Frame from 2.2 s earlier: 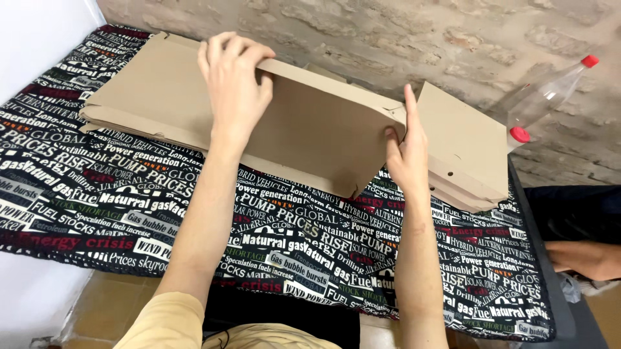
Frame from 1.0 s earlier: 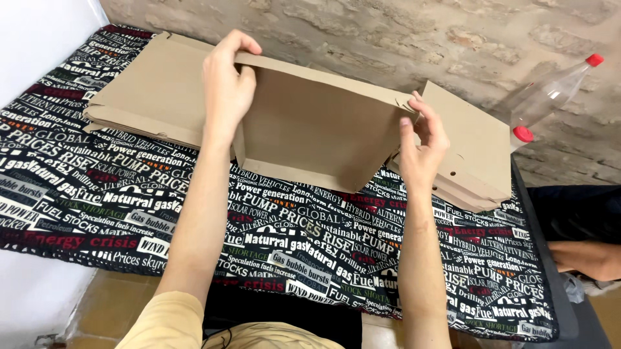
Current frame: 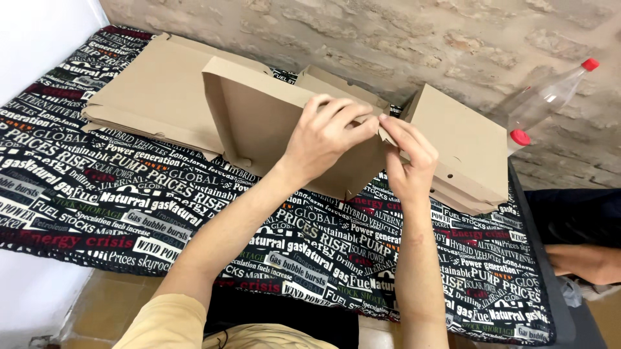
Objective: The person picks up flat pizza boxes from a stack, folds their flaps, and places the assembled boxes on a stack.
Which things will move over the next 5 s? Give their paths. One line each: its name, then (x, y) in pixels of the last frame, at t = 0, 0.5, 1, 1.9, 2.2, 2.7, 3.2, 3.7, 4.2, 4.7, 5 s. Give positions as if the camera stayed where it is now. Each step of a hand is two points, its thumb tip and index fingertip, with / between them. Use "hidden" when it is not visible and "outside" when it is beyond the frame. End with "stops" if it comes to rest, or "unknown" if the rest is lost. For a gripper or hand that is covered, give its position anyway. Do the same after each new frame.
brown cardboard pizza box half: (277, 131) (273, 132) (272, 128) (307, 109) (303, 112) (316, 114) (351, 96) (341, 116) (342, 111) stops
brown cardboard pizza box half with holes: (340, 89) (340, 89) (340, 89) (340, 89) (340, 89) (340, 89) (340, 89) (340, 89) (340, 89) (331, 147) (331, 140)
left hand: (358, 114)/(374, 118) (360, 122)/(373, 128) (365, 121)/(375, 129) (249, 64)/(265, 35) (231, 38)/(240, 28) (238, 43)/(251, 38) (270, 79)/(290, 37) (281, 107)/(299, 80) (299, 117)/(302, 95) (295, 126)/(289, 110) (301, 119)/(286, 112)
right hand: (390, 136)/(379, 120) (384, 144)/(376, 123) (385, 150)/(380, 121) (392, 163)/(382, 127) (395, 136)/(397, 115) (389, 138)/(387, 135) (455, 125)/(421, 115) (397, 147)/(399, 127) (386, 151)/(389, 140) (369, 162)/(374, 160) (356, 171)/(370, 157)

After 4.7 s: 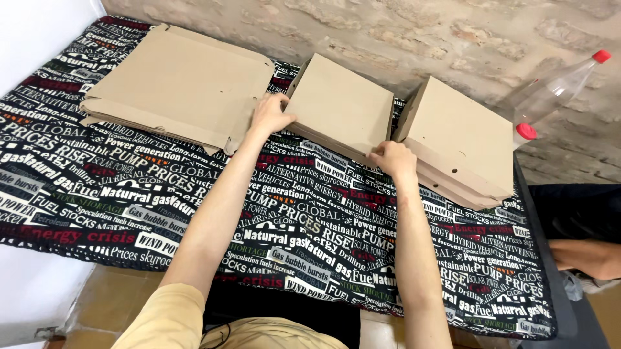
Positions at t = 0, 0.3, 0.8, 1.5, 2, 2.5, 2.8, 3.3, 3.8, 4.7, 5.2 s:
brown cardboard pizza box half: (342, 105) (340, 103) (455, 49) (511, 136) (485, 138) stops
brown cardboard pizza box half with holes: (332, 139) (331, 132) (456, 46) (504, 128) (486, 130) stops
brown cardboard pizza box half with holes: (180, 83) (180, 83) (180, 83) (180, 83) (180, 83) (180, 83) (171, 82) (168, 62) (288, 64) (307, 127) (306, 119)
left hand: (295, 117)/(289, 102) (301, 110)/(286, 103) (335, 101)/(348, 64) (426, 154)/(438, 138) (352, 145)/(364, 129) (253, 118)/(251, 99) (258, 106)/(252, 94) (233, 37)/(238, 32) outside (396, 99)/(410, 98) (396, 102)/(410, 104)
right hand: (370, 155)/(376, 152) (357, 163)/(371, 150) (322, 169)/(333, 166) (313, 157)/(325, 163) (327, 162)/(331, 166) (319, 160)/(327, 167) (319, 160)/(327, 167) (320, 159)/(326, 164) (381, 122)/(385, 105) (434, 116)/(431, 103) (429, 123)/(426, 110)

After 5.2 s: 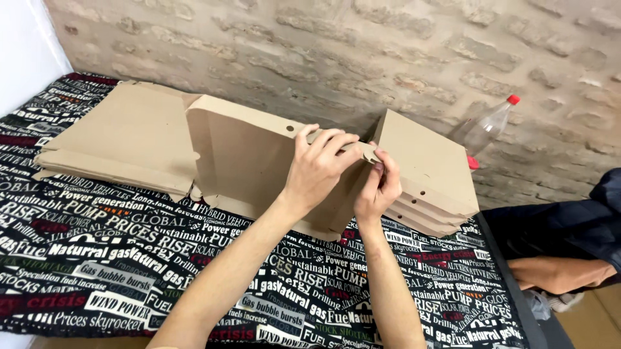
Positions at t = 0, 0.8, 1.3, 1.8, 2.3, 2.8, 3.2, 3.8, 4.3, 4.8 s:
brown cardboard pizza box half with holes: (267, 165) (258, 166) (294, 150) (288, 161) (274, 161) (270, 159) (286, 146) (294, 174) (267, 165) (262, 161)
left hand: (349, 146)/(361, 147) (317, 128)/(333, 124) (213, 90)/(218, 81) (239, 121)/(242, 73) (343, 154)/(351, 158) (341, 152)/(354, 148) (267, 99)/(281, 97) (250, 109)/(258, 82) (344, 154)/(355, 157) (334, 153)/(346, 152)
right hand: (380, 162)/(376, 151) (347, 176)/(366, 135) (389, 159)/(413, 148) (370, 163)/(365, 151) (387, 171)/(381, 166) (351, 184)/(375, 141) (357, 182)/(348, 166) (377, 164)/(368, 152) (379, 172)/(369, 155) (341, 184)/(354, 141)

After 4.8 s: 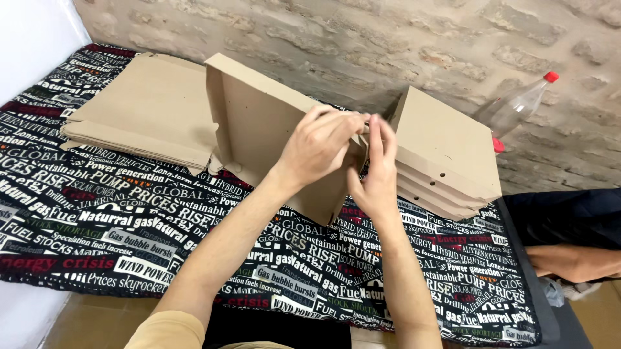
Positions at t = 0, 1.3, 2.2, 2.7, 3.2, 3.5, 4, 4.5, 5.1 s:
brown cardboard pizza box half with holes: (277, 136) (282, 125) (289, 126) (296, 146) (321, 138) stops
brown cardboard pizza box half: (146, 107) (146, 107) (146, 107) (146, 107) (146, 107) (136, 113) (141, 113) (103, 95) (176, 154)
left hand: (351, 129)/(364, 128) (368, 127)/(382, 130) (238, 83)/(200, 32) (249, 123)/(252, 107) (220, 132)/(213, 123) (233, 152)/(216, 136) (229, 146)/(218, 142) (198, 97)/(206, 87) (294, 102)/(320, 73)
right hand: (357, 163)/(373, 117) (396, 152)/(386, 125) (355, 163)/(363, 140) (297, 206)/(300, 189) (325, 175)/(318, 162) (299, 187)/(289, 181) (296, 185)/(288, 181) (295, 185)/(289, 173) (339, 133)/(332, 139)

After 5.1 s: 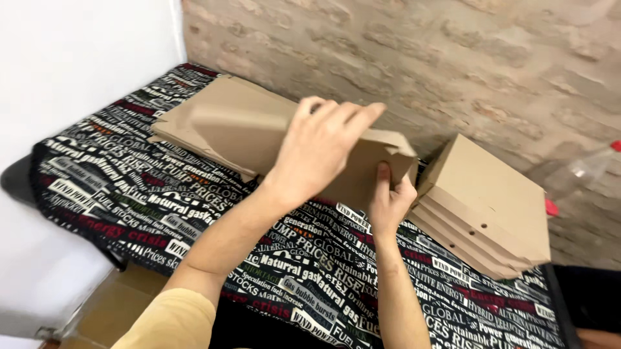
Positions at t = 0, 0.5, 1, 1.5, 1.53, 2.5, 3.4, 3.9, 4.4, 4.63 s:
brown cardboard pizza box half: (291, 145) (327, 169) (327, 165) (322, 166) (321, 167) (322, 161) (327, 163) (360, 159) (368, 146) (384, 138)
left hand: (351, 130)/(379, 109) (372, 136)/(387, 135) (387, 149)/(398, 143) (371, 136)/(387, 127) (362, 133)/(378, 120) (354, 112)/(366, 113) (401, 160)/(405, 161) (310, 108)/(283, 66) (305, 113)/(307, 123) (317, 108)/(323, 100)
right hand: (385, 165)/(377, 169) (428, 164)/(429, 150) (424, 169)/(419, 160) (407, 171)/(417, 144) (408, 170)/(416, 146) (392, 182)/(407, 160) (405, 173)/(409, 149) (454, 168)/(448, 168) (475, 168)/(471, 165) (486, 170)/(496, 161)

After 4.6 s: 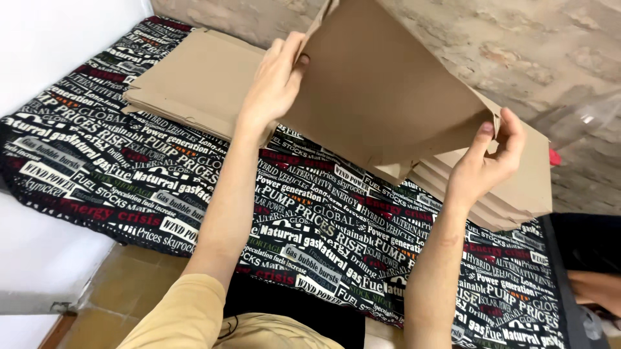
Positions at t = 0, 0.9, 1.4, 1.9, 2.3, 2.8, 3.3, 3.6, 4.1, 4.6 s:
brown cardboard pizza box half with holes: (388, 172) (388, 172) (388, 172) (388, 172) (388, 172) (395, 130) (415, 118) (511, 52) (603, 60) outside
brown cardboard pizza box half: (383, 92) (387, 114) (380, 115) (371, 117) (371, 114) (374, 113) (370, 104) (368, 78) (391, 114) (465, 130)
left hand: (303, 59)/(309, 50) (335, 82)/(342, 75) (334, 100)/(343, 76) (327, 102)/(333, 88) (323, 114)/(330, 103) (329, 126)/(327, 120) (338, 112)/(320, 109) (368, 102)/(356, 90) (335, 110)/(331, 110) (406, 110)/(402, 101)
right hand: (492, 122)/(504, 111) (457, 129)/(463, 119) (427, 143)/(440, 133) (416, 149)/(425, 138) (400, 157)/(404, 151) (386, 157)/(391, 154) (363, 162)/(373, 140) (378, 140)/(396, 126) (445, 123)/(445, 124) (524, 151)/(559, 146)

